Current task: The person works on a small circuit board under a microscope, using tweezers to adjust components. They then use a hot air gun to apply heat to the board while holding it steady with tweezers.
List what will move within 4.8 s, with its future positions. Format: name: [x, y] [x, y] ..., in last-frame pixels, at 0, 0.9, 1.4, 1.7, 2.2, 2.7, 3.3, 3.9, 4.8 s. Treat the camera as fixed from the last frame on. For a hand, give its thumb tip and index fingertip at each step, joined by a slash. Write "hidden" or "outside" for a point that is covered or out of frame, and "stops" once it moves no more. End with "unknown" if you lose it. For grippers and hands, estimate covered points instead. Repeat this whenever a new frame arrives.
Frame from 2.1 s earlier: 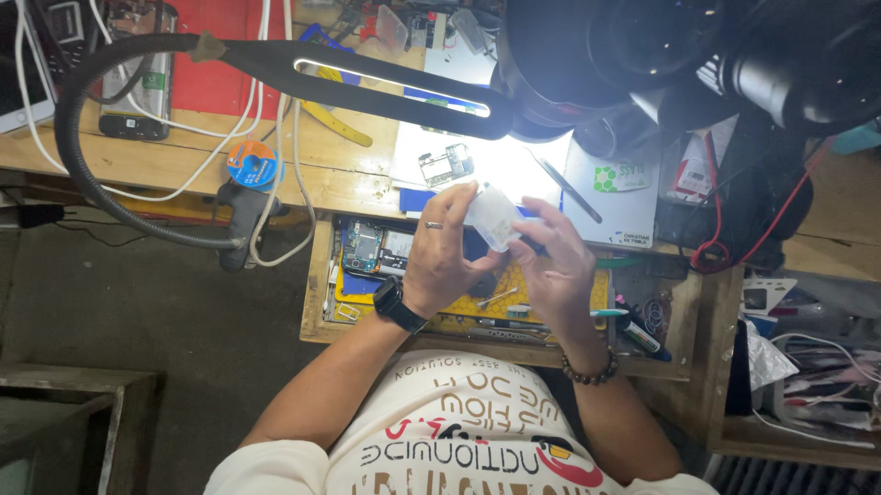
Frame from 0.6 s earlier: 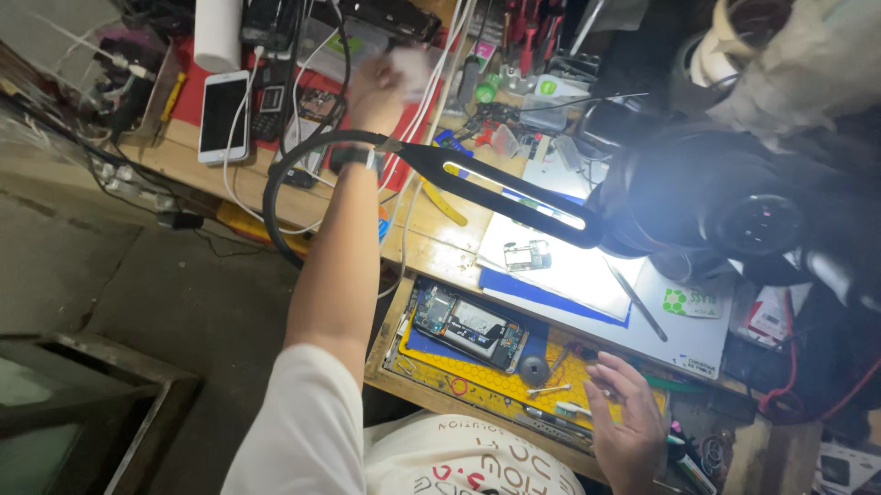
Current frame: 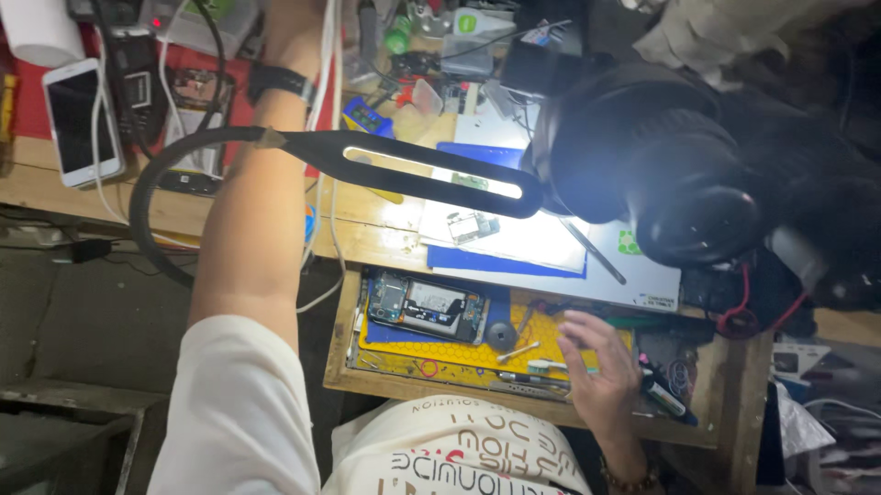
metal tweezers: [595, 252] [572, 250] [573, 253] [575, 251] [577, 252] [574, 253] [551, 248] [528, 244] hidden
small circuit board: [472, 226] [462, 232] [467, 231] [498, 231] [490, 230] [499, 233] [495, 239] [489, 238] hidden
left hand: [339, 4]/[330, 4] [436, 263]/[439, 230] [451, 255]/[451, 220] [476, 244]/[481, 218] [471, 245]/[473, 217] [484, 253]/[487, 214] [504, 258]/[488, 234] [504, 257]/[481, 235] [382, 347]/[375, 332]
right hand: [564, 341]/[569, 329] [577, 260]/[580, 248] [576, 263]/[585, 255] [580, 262]/[592, 255] [579, 261]/[590, 255] [577, 263]/[589, 258] [573, 259]/[579, 252] [543, 259]/[546, 249] [453, 156]/[441, 142]

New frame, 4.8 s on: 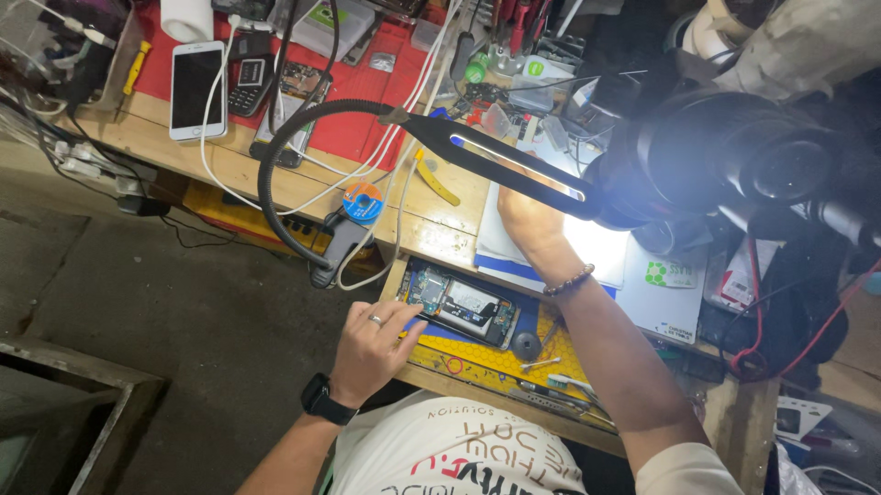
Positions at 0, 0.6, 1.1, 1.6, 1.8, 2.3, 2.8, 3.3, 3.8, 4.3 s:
metal tweezers: hidden hidden hidden hidden hidden hidden hidden [574, 263] [634, 335] [624, 352]
left hand: [421, 327]/[417, 310] [413, 334]/[411, 316] [409, 334]/[408, 322] [408, 334]/[407, 322] [407, 335]/[406, 323] [408, 333]/[407, 323] [407, 335]/[406, 324] [423, 91]/[416, 43] outside [404, 34]/[381, 3]
right hand: [509, 170]/[502, 156] [507, 170]/[501, 154] [507, 173]/[504, 151] [506, 175]/[505, 154] [508, 172]/[507, 154] [510, 178]/[508, 156] [509, 174]/[506, 155] [578, 276]/[581, 264] [639, 360]/[642, 347] [622, 360]/[624, 349]

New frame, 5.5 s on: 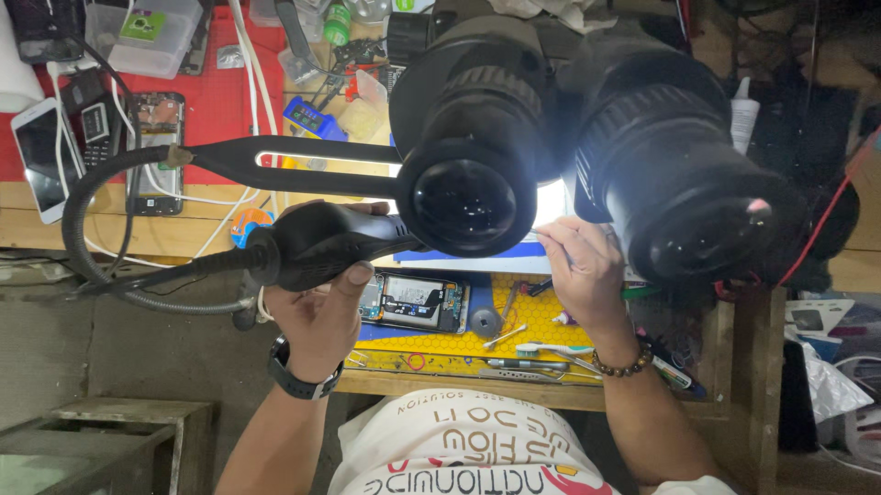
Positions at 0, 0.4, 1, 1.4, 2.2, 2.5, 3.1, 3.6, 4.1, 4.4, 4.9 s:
black hot air gun: [330, 243] [338, 239] [346, 239] [348, 238] stops
left hand: [373, 263]/[356, 246] [376, 260]/[360, 239] [384, 260]/[366, 236] [384, 259]/[368, 235] [384, 260]/[365, 229] [386, 261]/[371, 237] [385, 258]/[367, 229] [386, 259]/[369, 228] [388, 258]/[358, 214] [390, 258]/[353, 205] [386, 255]/[364, 220]
right hand: [542, 235]/[543, 229] [539, 237]/[541, 230] [536, 236]/[537, 229] [537, 236]/[538, 229] [541, 235]/[542, 230] [538, 234]/[540, 229] [541, 235]/[543, 230] [540, 233]/[542, 231] [542, 234]/[543, 229] [545, 230]/[548, 225] [536, 211]/[537, 211]

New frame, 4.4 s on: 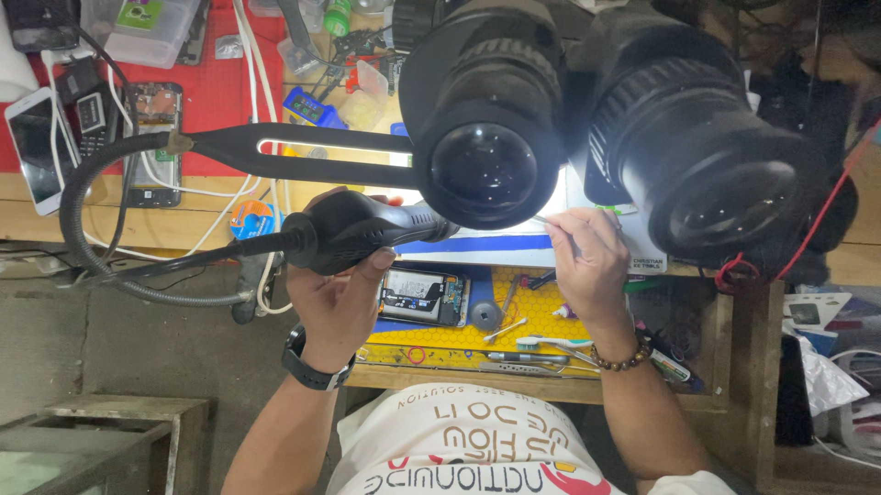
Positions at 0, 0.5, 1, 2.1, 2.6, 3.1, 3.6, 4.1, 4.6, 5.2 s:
metal tweezers: [545, 221] [538, 226] [531, 232] [500, 234] stops
black hot air gun: [359, 230] [358, 228] [353, 232] [336, 236] stops
left hand: [395, 251]/[358, 198] [391, 249]/[368, 213] [388, 254]/[349, 199] [370, 258]/[333, 207] stops
right hand: [549, 225]/[552, 219] [539, 206]/[540, 205] [512, 217]/[513, 205] [525, 238]/[528, 233] stops

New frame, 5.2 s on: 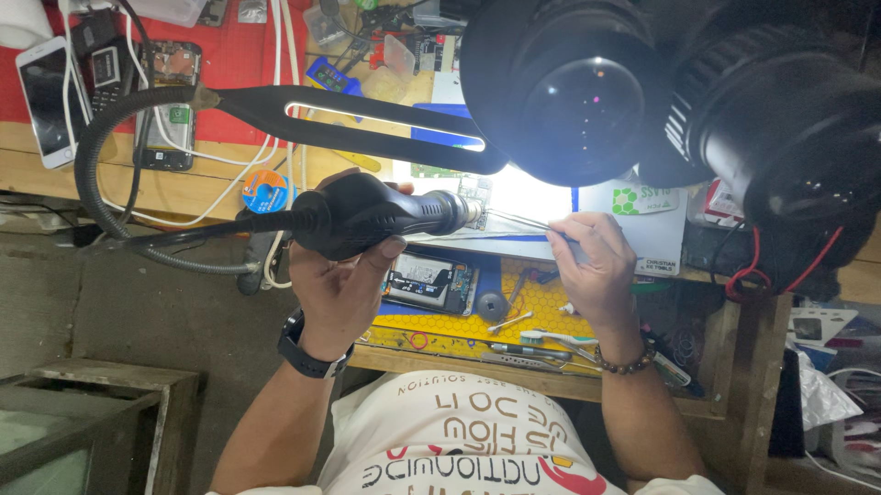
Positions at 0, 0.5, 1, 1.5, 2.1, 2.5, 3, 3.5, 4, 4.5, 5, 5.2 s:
metal tweezers: [527, 221] [526, 221] [527, 221] [526, 222] [547, 214] [529, 217] [525, 218] stops
right hand: [552, 231]/[555, 226] [551, 232]/[554, 226] [551, 231]/[554, 226] [550, 231]/[554, 226] [565, 220]/[570, 216] [551, 227]/[556, 220] stops

